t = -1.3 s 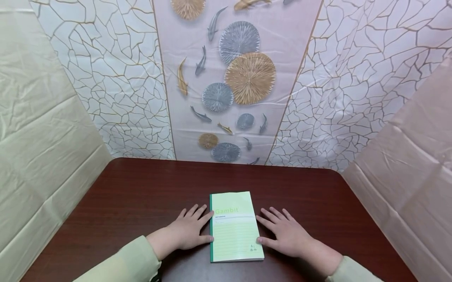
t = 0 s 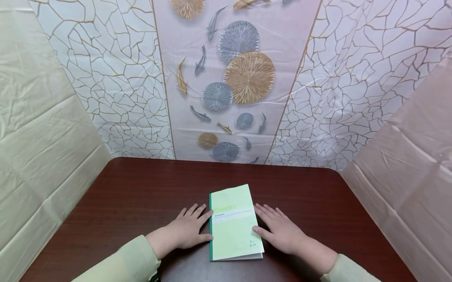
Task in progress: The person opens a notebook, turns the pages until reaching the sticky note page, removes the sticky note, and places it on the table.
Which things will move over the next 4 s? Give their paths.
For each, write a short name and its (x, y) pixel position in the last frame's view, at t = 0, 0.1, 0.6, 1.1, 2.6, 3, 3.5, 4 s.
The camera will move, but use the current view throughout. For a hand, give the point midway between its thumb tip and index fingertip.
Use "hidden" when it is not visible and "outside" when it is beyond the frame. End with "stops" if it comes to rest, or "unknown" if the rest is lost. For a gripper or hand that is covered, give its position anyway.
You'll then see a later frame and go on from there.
green-covered notebook: (234, 223) (234, 223) (232, 221) (230, 224) (227, 225) (222, 224) (217, 223) (217, 225)
right hand: (258, 215) (258, 213) (251, 204) (240, 208) (255, 223) (256, 225) (261, 226) (263, 227)

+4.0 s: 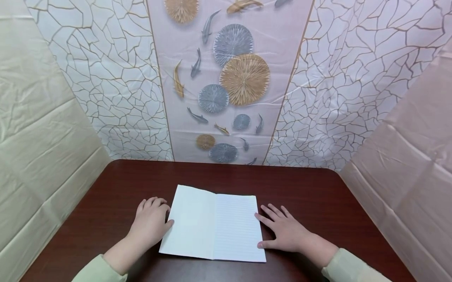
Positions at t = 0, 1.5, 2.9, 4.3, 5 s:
left hand: (176, 216) (195, 224) unknown

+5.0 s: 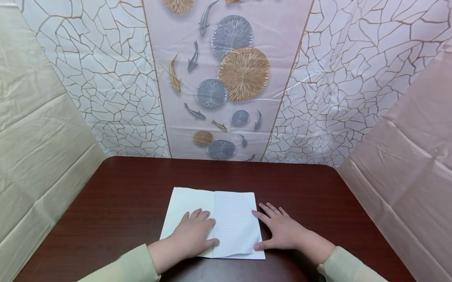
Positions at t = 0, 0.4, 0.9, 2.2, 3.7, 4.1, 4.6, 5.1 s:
left hand: (221, 231) (232, 239) (238, 246) (238, 234) (195, 215) (182, 220) (168, 235) (164, 246)

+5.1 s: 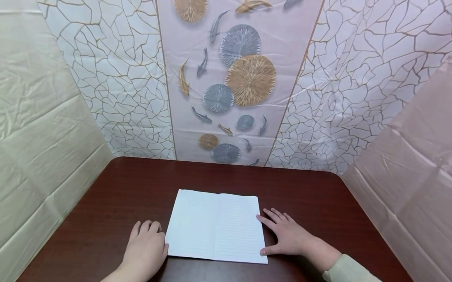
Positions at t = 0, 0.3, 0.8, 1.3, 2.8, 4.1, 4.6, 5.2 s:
left hand: (169, 246) (169, 247) (169, 249) (176, 241) (227, 234) unknown

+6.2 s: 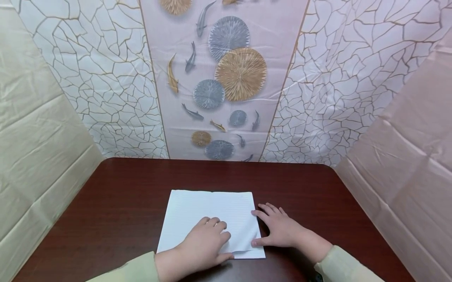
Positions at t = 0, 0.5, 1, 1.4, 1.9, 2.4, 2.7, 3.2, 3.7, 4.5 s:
left hand: (233, 246) (237, 247) (236, 243) (236, 241) (240, 232) (232, 217) (221, 214) (197, 214) (177, 227) (164, 246)

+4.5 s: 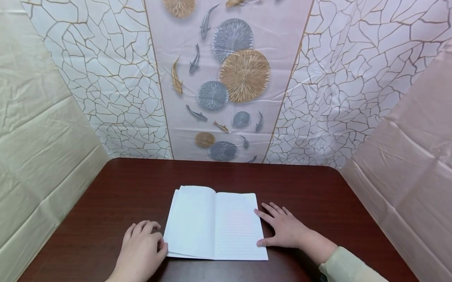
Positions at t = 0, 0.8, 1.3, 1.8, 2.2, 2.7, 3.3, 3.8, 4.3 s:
left hand: (167, 246) (167, 255) (170, 249) (188, 238) (208, 229) unknown

